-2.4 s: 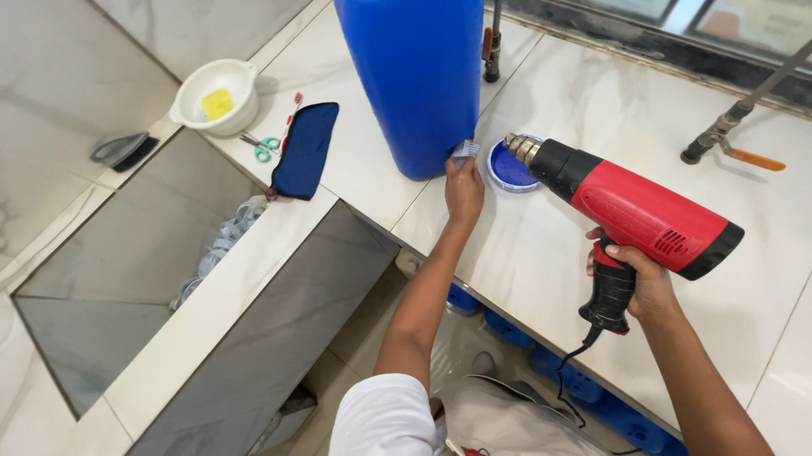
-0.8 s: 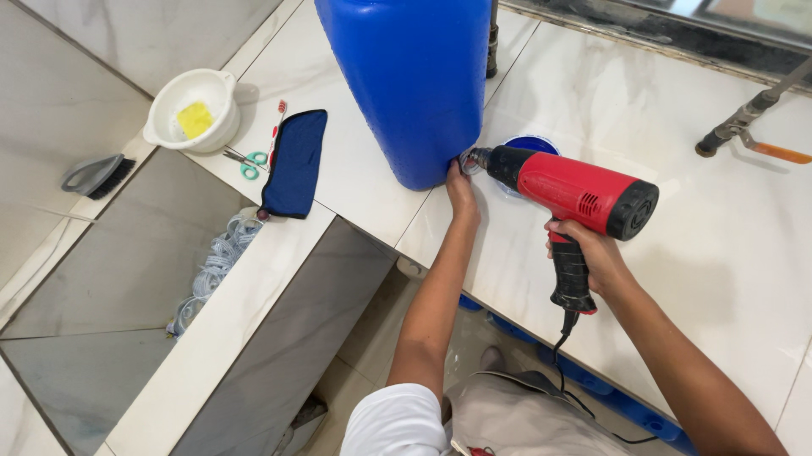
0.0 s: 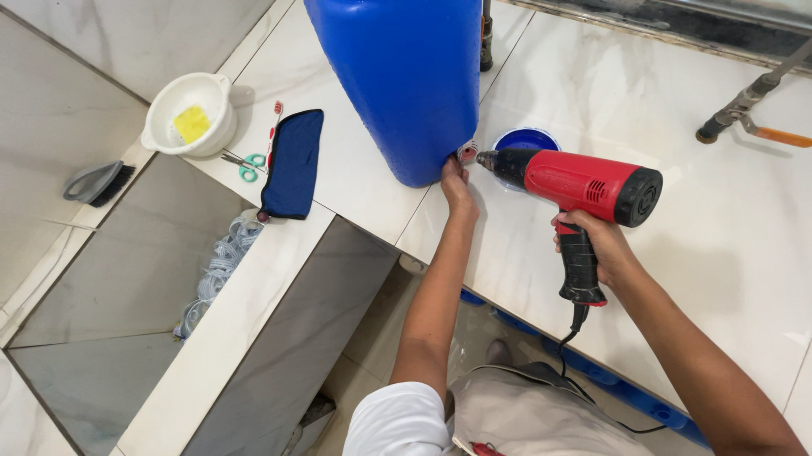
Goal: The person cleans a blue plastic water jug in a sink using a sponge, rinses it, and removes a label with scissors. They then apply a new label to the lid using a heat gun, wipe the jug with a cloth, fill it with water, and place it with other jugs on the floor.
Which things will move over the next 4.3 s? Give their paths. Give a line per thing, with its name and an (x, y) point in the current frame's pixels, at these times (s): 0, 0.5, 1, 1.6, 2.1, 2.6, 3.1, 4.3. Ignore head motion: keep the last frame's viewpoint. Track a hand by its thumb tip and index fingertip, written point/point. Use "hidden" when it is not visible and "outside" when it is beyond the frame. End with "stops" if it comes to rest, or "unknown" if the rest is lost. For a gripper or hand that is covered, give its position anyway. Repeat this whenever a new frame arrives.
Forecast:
red and black heat gun: (581, 190) (620, 186) outside outside outside (767, 27) outside outside
small printed plastic seal: hidden hidden hidden outside outside (340, 39) outside outside
left hand: (444, 151)/(455, 142) (434, 154)/(454, 143) outside outside outside (346, 49)/(339, 51) outside outside
right hand: (562, 216)/(560, 214) (603, 222)/(593, 207) outside outside outside (787, 122)/(738, 126) outside outside

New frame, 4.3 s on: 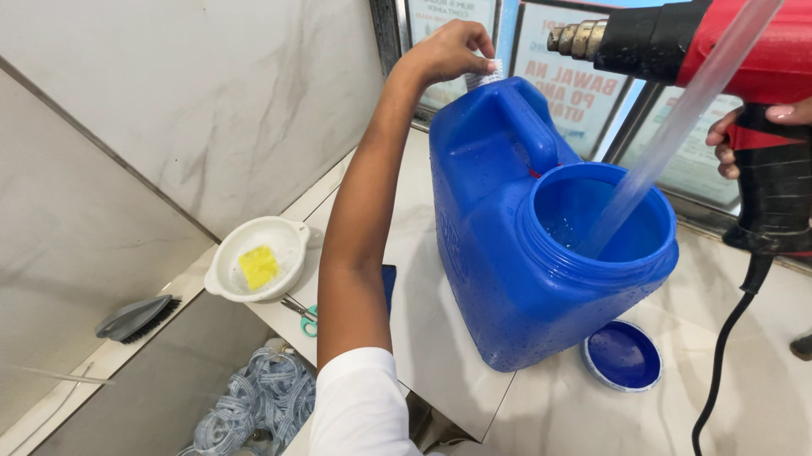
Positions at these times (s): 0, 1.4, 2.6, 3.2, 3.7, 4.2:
red and black heat gun: (736, 63) (685, 42) hidden hidden hidden hidden
dark blue cloth: (388, 286) (388, 286) (388, 286) (388, 286) (365, 302) (339, 279)
left hand: (495, 66)/(487, 59) (455, 50)/(443, 35) outside (538, 355)/(545, 339) (374, 314)/(370, 313) (324, 231)/(332, 229)
right hand: (755, 104)/(698, 132) (710, 58)/(682, 77) outside unknown

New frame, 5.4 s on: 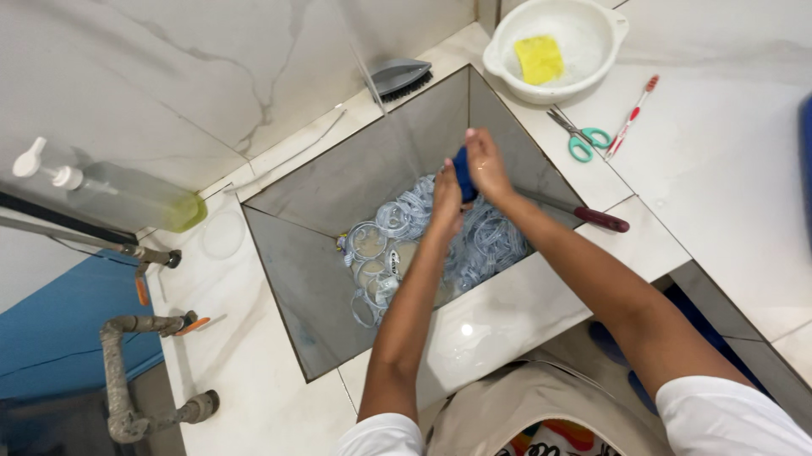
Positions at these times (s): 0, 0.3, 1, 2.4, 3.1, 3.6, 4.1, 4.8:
dark blue cloth: (464, 175) (508, 155) (707, 191) outside outside outside outside outside
left hand: (449, 157)/(458, 162) (481, 137)/(472, 124) (674, 214)/(666, 183) (688, 207)/(718, 172) (773, 183)/(790, 138) outside/(782, 63) (715, 129)/(705, 92) (657, 145)/(668, 129)
right hand: (466, 130)/(463, 139) (538, 172)/(525, 142) (735, 182)/(666, 173) outside (772, 236)/outside outside outside outside

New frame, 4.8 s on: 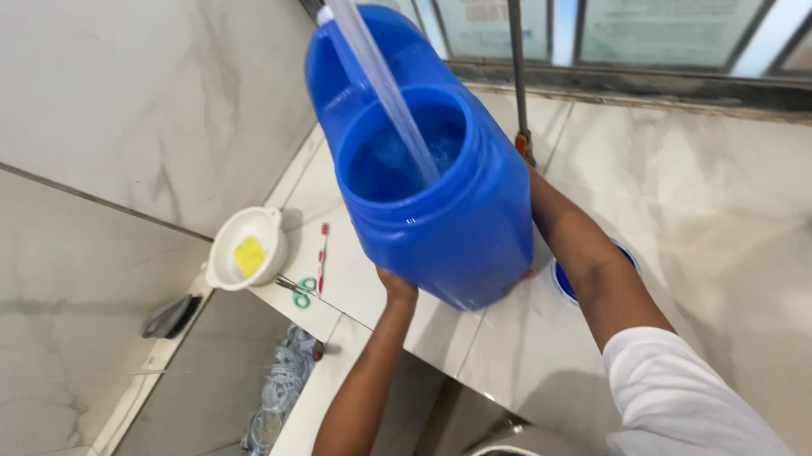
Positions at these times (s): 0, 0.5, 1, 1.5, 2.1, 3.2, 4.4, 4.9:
dark blue cloth: (508, 163) (547, 233) (492, 251) (495, 210) (465, 70) (402, 159) outside (765, 344)
left hand: (380, 244)/(390, 224) (372, 219)/(363, 186) (449, 290)/(422, 247) (518, 246)/(461, 192) (475, 55)/(488, 33) (399, 122)/(422, 115) (753, 394)/(780, 386) (640, 323)/(641, 295)
right hand: (467, 116)/(442, 127) (547, 219)/(551, 200) (463, 261)/(506, 257) (590, 243)/(637, 187) (570, 232)/(642, 178) (531, 240)/(601, 195) outside outside

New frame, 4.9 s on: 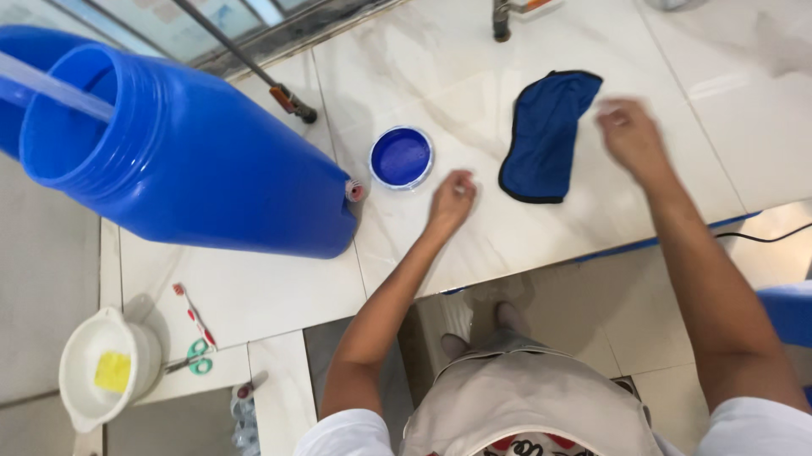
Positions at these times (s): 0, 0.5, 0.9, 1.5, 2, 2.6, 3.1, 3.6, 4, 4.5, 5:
round blue jug lid: (401, 157) (418, 153) (373, 266) (259, 354) (241, 425) (234, 290) (191, 270) (268, 235) (277, 230) (109, 204) (29, 123)
dark blue cloth: (546, 136) (469, 92) (369, 140) (374, 274) (221, 314) (93, 391) stops
left hand: (478, 179)/(466, 160) (452, 181)/(392, 146) (396, 297)/(364, 258) (276, 372)/(265, 327) (273, 427)/(243, 396) (304, 290)/(213, 266) (236, 270)/(111, 280) (268, 232)/(252, 232) (262, 224)/(266, 226) (118, 227)/(93, 199) (45, 139)/outside
right hand: (605, 101)/(617, 82) (436, 94)/(442, 63) (327, 170)/(314, 160) (412, 263)/(389, 247) (254, 263)/(258, 228) (383, 103)/(382, 104) (293, 99)/(286, 91) (331, 98)/(329, 65) (323, 82)/(331, 75) (303, 95)/(302, 75) (295, 105)/(284, 71)

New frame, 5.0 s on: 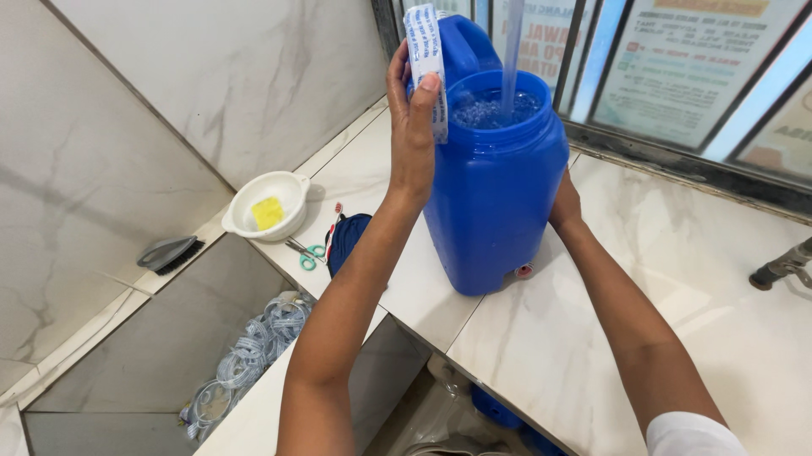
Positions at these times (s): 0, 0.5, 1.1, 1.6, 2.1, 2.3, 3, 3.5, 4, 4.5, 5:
large blue water jug: (492, 165) (492, 165) (492, 165) (492, 165) (492, 165) (492, 165) (492, 165) (492, 165) (492, 165) outside outside
round blue jug lid: (428, 73) (423, 70) (461, 56) (489, 115) (492, 113) (482, 113) (448, 92) (448, 92) (448, 92) outside outside
left hand: (431, 89)/(404, 44) (430, 84)/(403, 42) (478, 87)/(442, 51) (499, 123)/(494, 99) (455, 110)/(449, 83) (442, 101)/(459, 72) (446, 47)/(454, 31) unknown
right hand: (525, 175)/(540, 149) (553, 208)/(572, 180) (590, 71)/(585, 58) (521, 99)/(491, 79) (523, 77)/(502, 68) (532, 77)/(516, 69) (522, 234)/(497, 221) (505, 273)/(485, 266) outside/(527, 435) outside outside

